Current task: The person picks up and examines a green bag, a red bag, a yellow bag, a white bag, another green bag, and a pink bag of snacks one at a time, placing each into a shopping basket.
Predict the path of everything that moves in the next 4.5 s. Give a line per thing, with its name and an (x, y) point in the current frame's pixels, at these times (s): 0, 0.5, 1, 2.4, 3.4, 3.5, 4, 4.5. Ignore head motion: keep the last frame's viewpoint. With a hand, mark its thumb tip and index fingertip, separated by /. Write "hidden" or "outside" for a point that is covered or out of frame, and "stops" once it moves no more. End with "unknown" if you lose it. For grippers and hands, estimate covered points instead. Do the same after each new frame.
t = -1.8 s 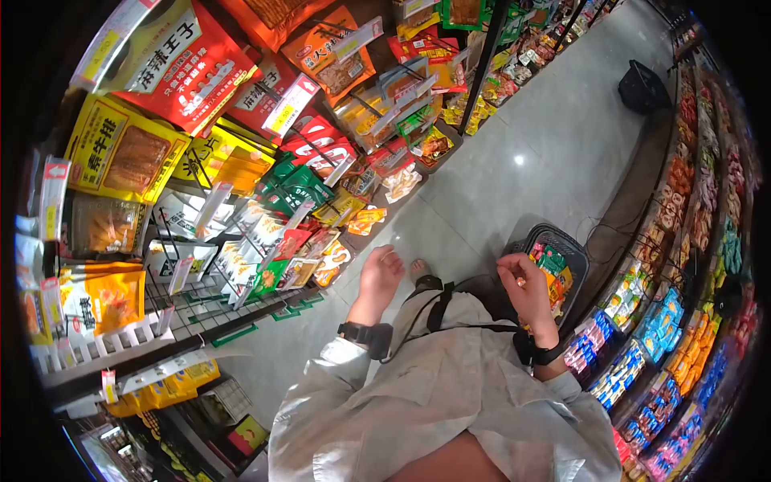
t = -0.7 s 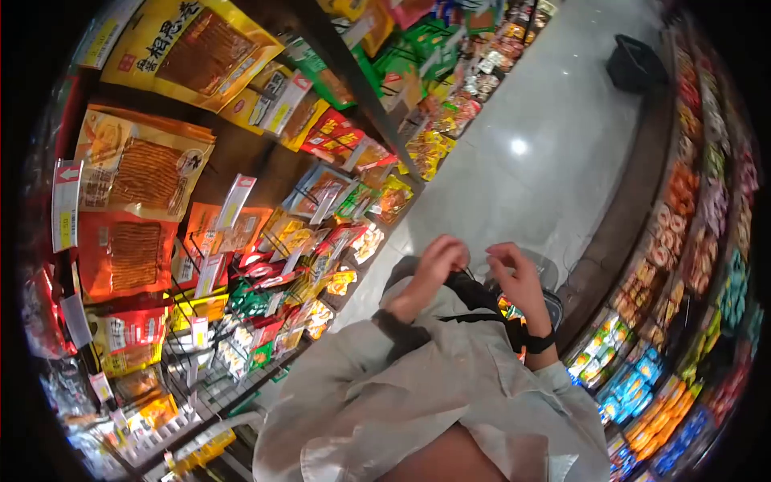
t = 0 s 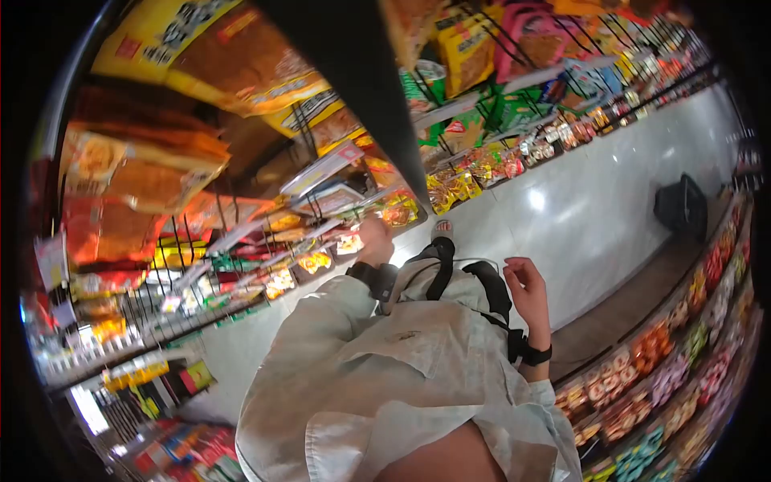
silver pouch of orange spicy slices: (333, 200) (333, 200) (333, 200) (323, 201) (331, 220) (336, 227) (334, 244) (341, 272)
left hand: (375, 213)/(374, 217) (373, 334)/(377, 341) (365, 367)/(366, 371) (383, 394)/(382, 396) (350, 392)/(349, 394) (352, 389)/(352, 391) (366, 387)/(366, 389) (332, 382)/(334, 382)
right hand: (509, 270)/(509, 263) (467, 262)/(468, 274) (389, 259)/(393, 259) (348, 211)/(355, 192) (353, 213)/(353, 208) (356, 218)/(353, 213) (353, 232)/(345, 223) (352, 255)/(352, 250)

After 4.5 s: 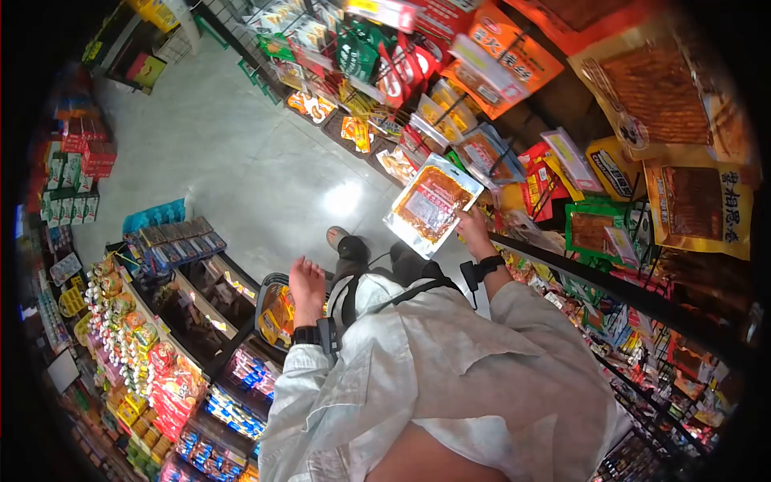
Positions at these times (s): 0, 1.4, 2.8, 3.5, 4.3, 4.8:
silver pouch of orange spicy slices: (432, 205) (164, 132) (180, 78) (189, 198) (175, 184) (151, 211)
left hand: (302, 257)/(304, 259) (165, 157)/(162, 153) (177, 97)/(191, 82) (162, 183)/(179, 172) (159, 169)/(178, 158) (148, 177)/(163, 180)
right hand: (457, 210)/(457, 206) (183, 118)/(191, 120) (179, 93)/(187, 91) (188, 215)/(200, 208) (166, 222)/(178, 217) (139, 228)/(150, 232)

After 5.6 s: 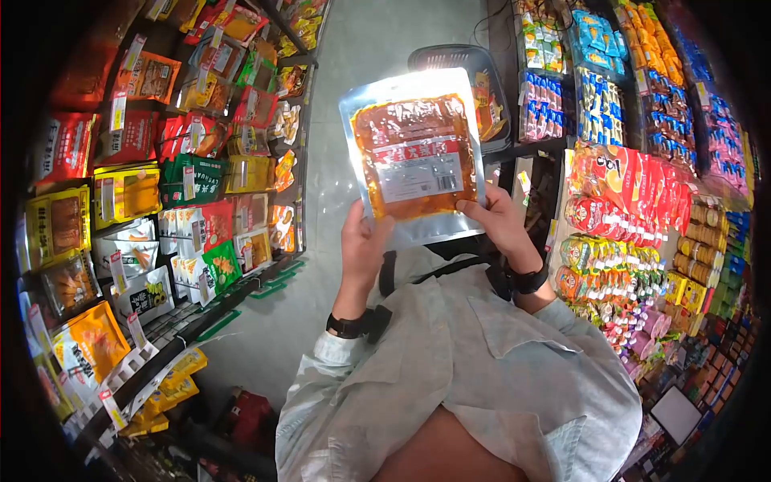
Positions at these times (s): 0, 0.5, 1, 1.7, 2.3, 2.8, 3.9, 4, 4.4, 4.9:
silver pouch of orange spicy slices: (414, 158) (400, 152) (414, 152) (422, 142) (436, 163) (416, 135) (416, 128) (421, 130) (428, 150) (437, 137)
left hand: (389, 221)/(383, 202) (432, 201)/(419, 180) (427, 183)/(421, 165) (332, 140)/(334, 128) (338, 136)/(346, 124) (407, 53)/(411, 54) (395, 40)/(401, 43) (382, 40)/(391, 44) (350, 56)/(361, 62) (360, 64)/(372, 59)
right hand: (460, 207)/(454, 195) (493, 183)/(486, 172) (486, 173)/(481, 161) (393, 145)/(392, 132) (448, 81)/(441, 74) (492, 29)/(479, 28) (465, 17)/(464, 11) (450, 24)/(450, 14) (422, 45)/(425, 34) (442, 25)/(439, 24)

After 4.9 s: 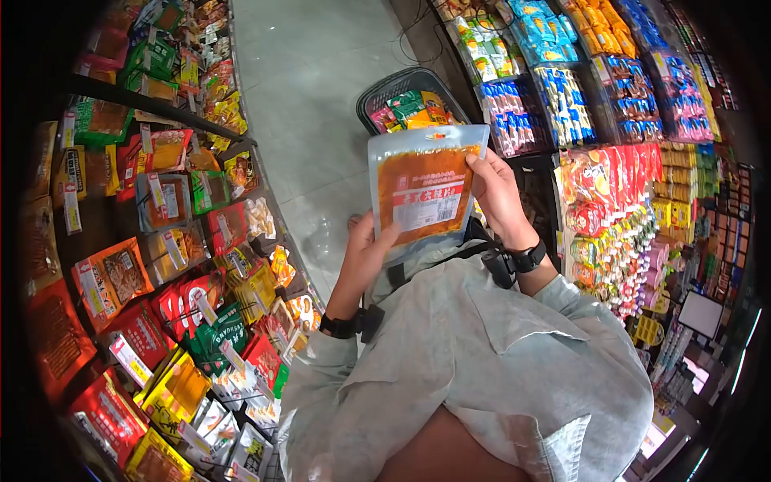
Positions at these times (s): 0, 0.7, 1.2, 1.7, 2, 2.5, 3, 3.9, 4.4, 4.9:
silver pouch of orange spicy slices: (425, 189) (429, 154) (441, 133) (441, 129) (434, 133) (434, 133) (434, 133) hidden hidden hidden
left hand: (395, 224)/(398, 206) (509, 140)/(496, 114) (506, 132)/(478, 108) (416, 179)/(400, 164) (350, 269)/(346, 266) (315, 268)/(319, 268) (277, 255)/(280, 255) (147, 212)/(146, 225) (155, 215)/(155, 226) (157, 212)/(158, 229)
right hand: (471, 155)/(458, 145) (522, 116)/(509, 118) (534, 103)/(521, 103) (472, 139)/(460, 129) (465, 204)/(462, 200) (411, 160)/(413, 162) (384, 118)/(385, 123) (314, 65)/(316, 67) (313, 70)/(317, 74) (306, 64)/(309, 67)

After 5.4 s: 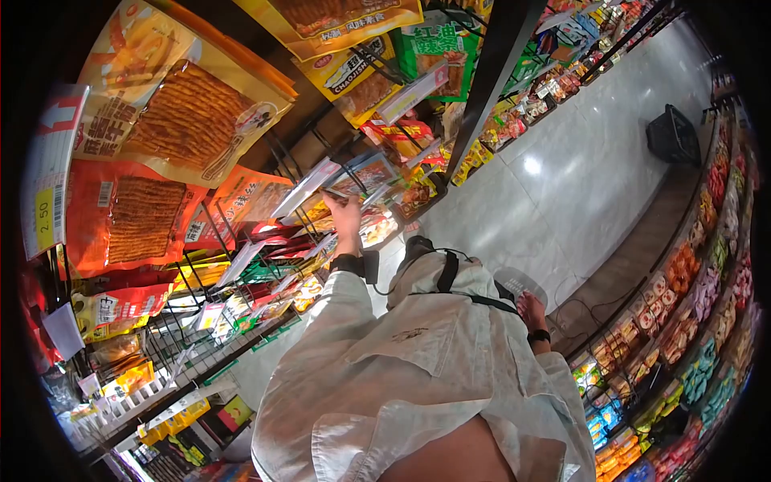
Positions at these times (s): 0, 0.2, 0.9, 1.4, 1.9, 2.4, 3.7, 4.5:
silver pouch of orange spicy slices: (363, 177) (363, 177) (363, 177) (366, 173) (377, 183) (385, 203) (354, 328) (368, 353)
left hand: (354, 195)/(324, 191) (354, 194)/(325, 190) (352, 193)/(332, 189) (351, 190)/(344, 190) (351, 200)/(356, 198) (356, 216)/(359, 213) (322, 357)/(326, 349) (343, 379)/(347, 362)
right hand: (525, 292)/(523, 293) (526, 291)/(523, 294) (525, 293)/(522, 292) (525, 294)/(521, 294) (522, 297)/(519, 298) (522, 301)/(518, 302) (375, 365)/(374, 358) (388, 405)/(383, 394)

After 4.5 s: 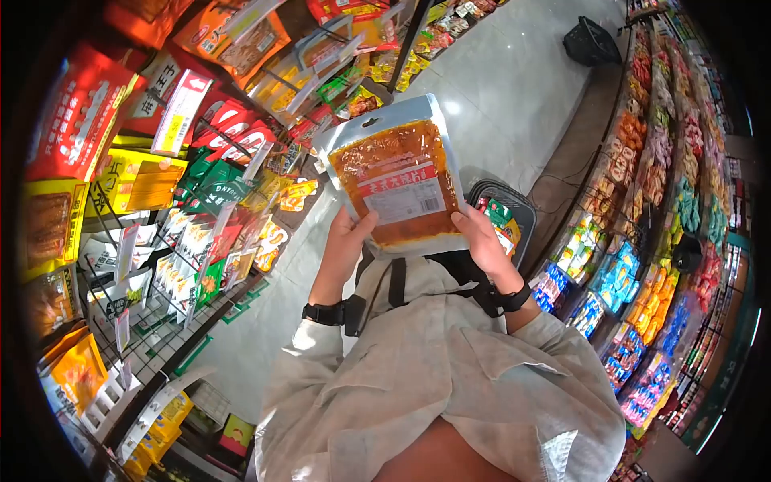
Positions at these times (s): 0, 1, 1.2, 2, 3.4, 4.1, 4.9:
silver pouch of orange spicy slices: (394, 178) (463, 260) (462, 281) (446, 368) (477, 399) (485, 304) (555, 322)
left hand: (374, 214)/(372, 191) (452, 297)/(446, 277) (454, 327)/(452, 303) (400, 399)/(405, 388) (489, 380)/(499, 383) (451, 304)/(462, 306) (527, 334)/(526, 321)
right hand: (455, 214)/(439, 209) (508, 281)/(502, 285) (507, 304)/(498, 307) (461, 407)/(456, 399) (480, 435)/(493, 419) (502, 355)/(503, 343) (551, 361)/(548, 346)

